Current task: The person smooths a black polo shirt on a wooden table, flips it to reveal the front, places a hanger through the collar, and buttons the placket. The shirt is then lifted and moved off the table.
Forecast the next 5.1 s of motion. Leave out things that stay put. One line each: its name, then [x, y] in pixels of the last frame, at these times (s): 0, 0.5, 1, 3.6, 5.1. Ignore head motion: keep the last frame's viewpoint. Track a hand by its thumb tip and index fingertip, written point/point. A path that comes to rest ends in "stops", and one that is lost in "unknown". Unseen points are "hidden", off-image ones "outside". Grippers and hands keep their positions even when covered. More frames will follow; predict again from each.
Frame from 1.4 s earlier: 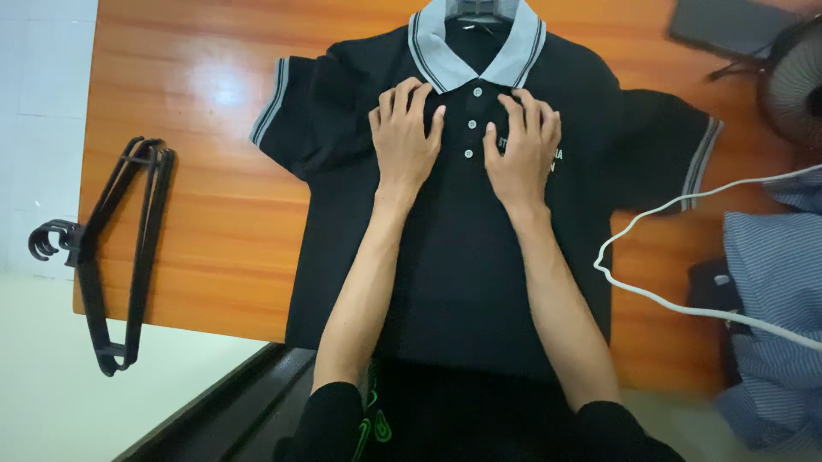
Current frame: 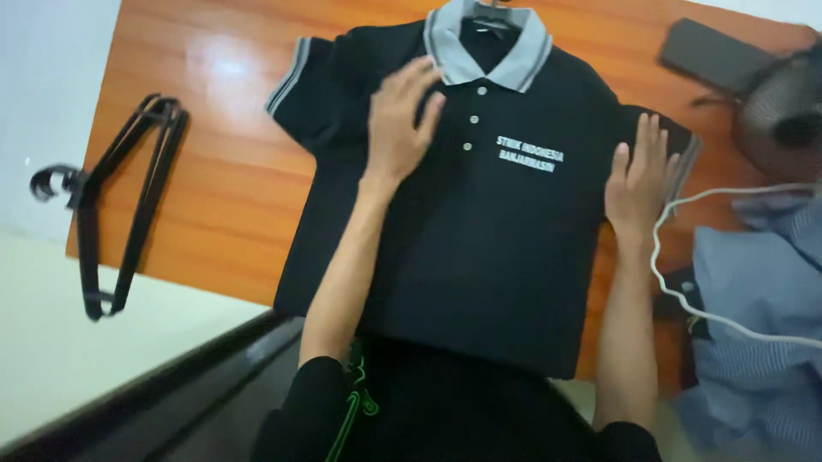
black polo shirt on a hanger: [460, 199] [448, 196] [462, 191] outside [312, 2]
left hand: [443, 99]/[442, 71] [291, 100]/[256, 63] [446, 56]/[433, 6] outside [206, 75]/[177, 77]
right hand: [622, 150]/[644, 117] [628, 157]/[650, 126] [513, 69]/[534, 25] outside [415, 13]/outside

